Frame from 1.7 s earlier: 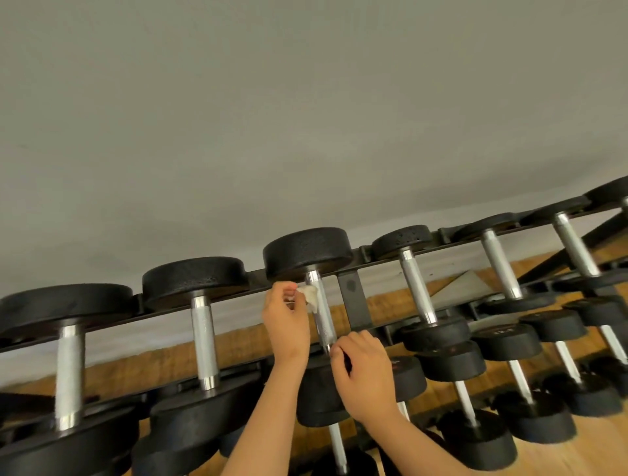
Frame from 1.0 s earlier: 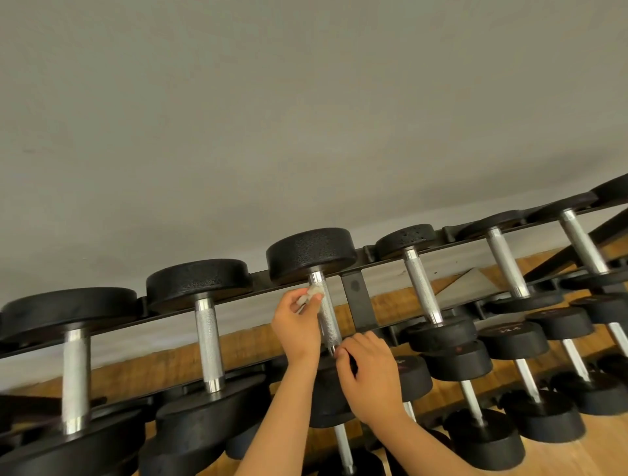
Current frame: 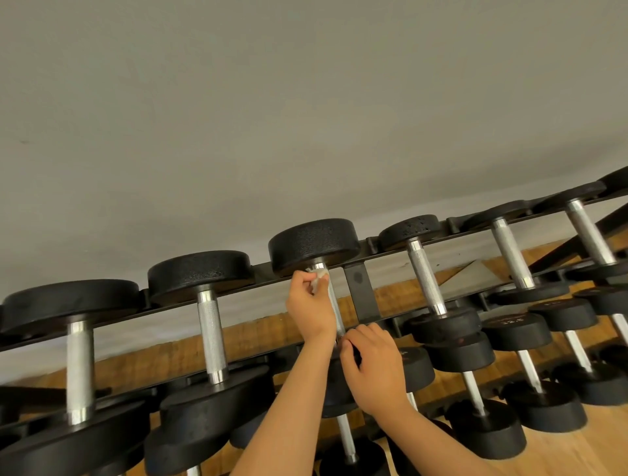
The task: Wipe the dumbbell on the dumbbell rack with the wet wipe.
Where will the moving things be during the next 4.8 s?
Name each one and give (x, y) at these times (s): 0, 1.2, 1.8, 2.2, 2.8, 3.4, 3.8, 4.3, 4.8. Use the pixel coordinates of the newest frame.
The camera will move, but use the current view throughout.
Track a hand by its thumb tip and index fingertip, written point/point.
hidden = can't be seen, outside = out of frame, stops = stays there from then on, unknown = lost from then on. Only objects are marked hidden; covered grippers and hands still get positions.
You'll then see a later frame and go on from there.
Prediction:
white wet wipe: (316, 278) (314, 277) (308, 273) (308, 274) (318, 282) (309, 287) (312, 297) (326, 308) (325, 312)
left hand: (325, 272)/(322, 277) (319, 277)/(318, 272) (316, 271)/(310, 271) (316, 271)/(311, 273) (327, 279)/(315, 282) (316, 287)/(316, 291) (320, 298)/(319, 299) (337, 311)/(331, 311) (335, 316)/(332, 315)

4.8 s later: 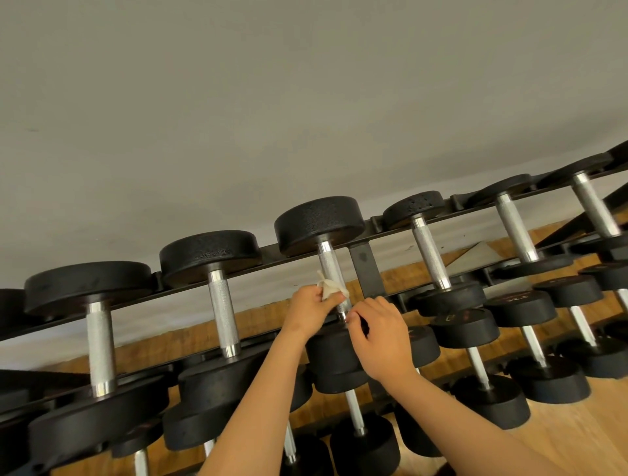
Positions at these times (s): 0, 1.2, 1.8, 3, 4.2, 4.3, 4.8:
white wet wipe: (332, 289) (331, 306) (334, 303) (334, 305) (319, 260) (319, 256) (314, 253)
left hand: (341, 292)/(339, 292) (343, 316)/(338, 319) (344, 318)/(325, 306) (349, 313)/(339, 313) (325, 254)/(315, 258) (328, 249)/(316, 253) (318, 245)/(310, 252)
right hand: (354, 309)/(349, 321) (360, 306)/(350, 318) (374, 301)/(360, 314) stops

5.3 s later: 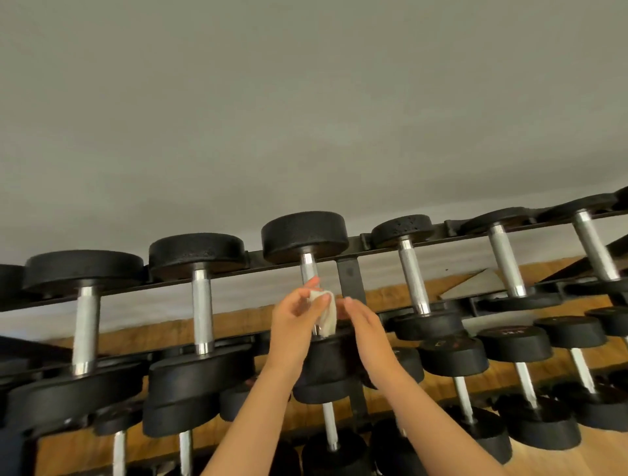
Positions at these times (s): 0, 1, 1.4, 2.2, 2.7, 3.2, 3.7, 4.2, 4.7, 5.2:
white wet wipe: (325, 310) (331, 317) (323, 320) (324, 316) (324, 309) (325, 314) (326, 300) (326, 284) (318, 275) (320, 272)
left hand: (326, 294)/(329, 293) (300, 317)/(306, 316) (300, 317)/(306, 318) (304, 319)/(308, 318) (302, 320)/(308, 318) stops
right hand: (342, 302)/(324, 307) (334, 302)/(325, 311) (321, 327)/(325, 320) (313, 322)/(322, 301) (315, 309)/(322, 295) (318, 310)/(325, 309) (316, 293)/(326, 291) (315, 278)/(324, 276) (306, 270)/(314, 270) (305, 270)/(315, 270)

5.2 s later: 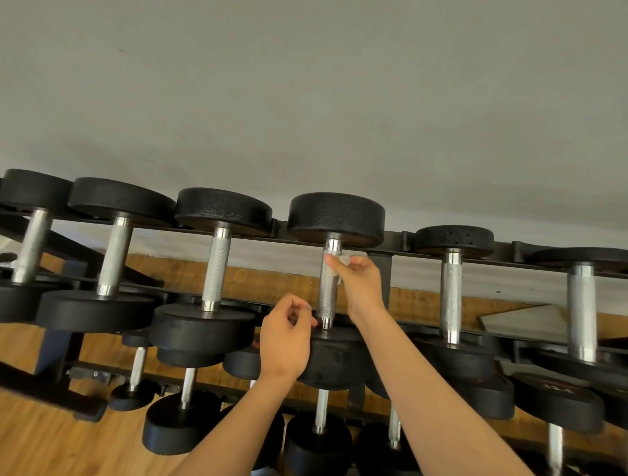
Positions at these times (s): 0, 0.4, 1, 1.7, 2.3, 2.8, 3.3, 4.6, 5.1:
white wet wipe: (342, 263) (334, 276) (327, 276) (330, 272) (338, 260) (332, 260) (329, 292) (344, 266) (336, 353)
right hand: (327, 257)/(339, 259) (355, 259)/(338, 260) (324, 265)/(332, 260) (329, 260)/(332, 255) (341, 247)/(343, 247) (330, 246)/(338, 246) (319, 288)/(329, 281) (338, 261)/(341, 258) (329, 354)/(323, 327)

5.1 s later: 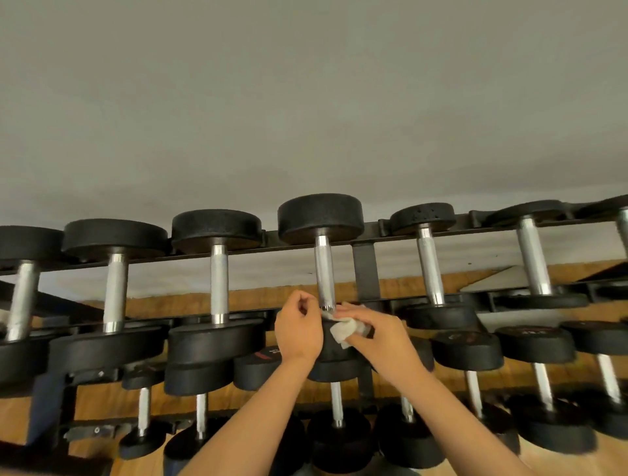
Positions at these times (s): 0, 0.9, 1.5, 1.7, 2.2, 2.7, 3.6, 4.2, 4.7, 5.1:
white wet wipe: (346, 330) (339, 332) (353, 368) (358, 353) (350, 336) (340, 350) (334, 329) (344, 350) (354, 320) (363, 318)
right hand: (340, 333)/(331, 310) (354, 352)/(338, 319) (348, 344)/(358, 335) (361, 336)/(357, 332) (341, 343)/(343, 337) (340, 358)/(337, 349) (336, 330)/(337, 329) (343, 352)/(345, 354) (359, 323)/(360, 319) (366, 321)/(367, 316)

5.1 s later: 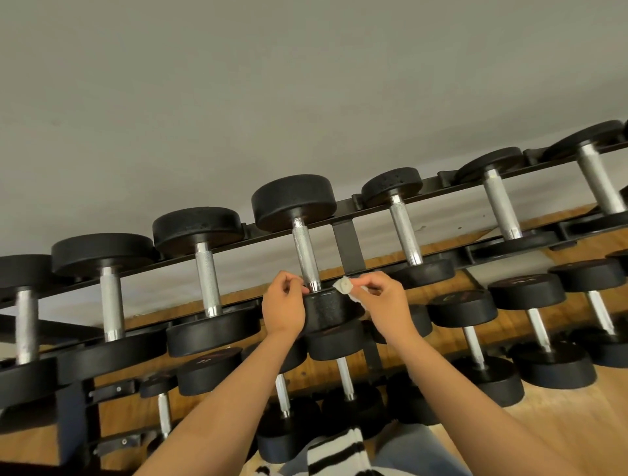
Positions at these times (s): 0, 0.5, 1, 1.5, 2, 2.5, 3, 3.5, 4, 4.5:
white wet wipe: (344, 287) (357, 302) (363, 299) (362, 288) (360, 285) (365, 298) (357, 281) (359, 286) (358, 286) (365, 299)
right hand: (348, 289)/(348, 284) (358, 302)/(357, 300) (362, 294)/(361, 294) (365, 292)/(361, 285) (363, 291)/(356, 287) (369, 298)/(362, 284) (361, 287)/(356, 282) (360, 293)/(352, 285) (360, 296)/(353, 287) (367, 299)/(362, 290)

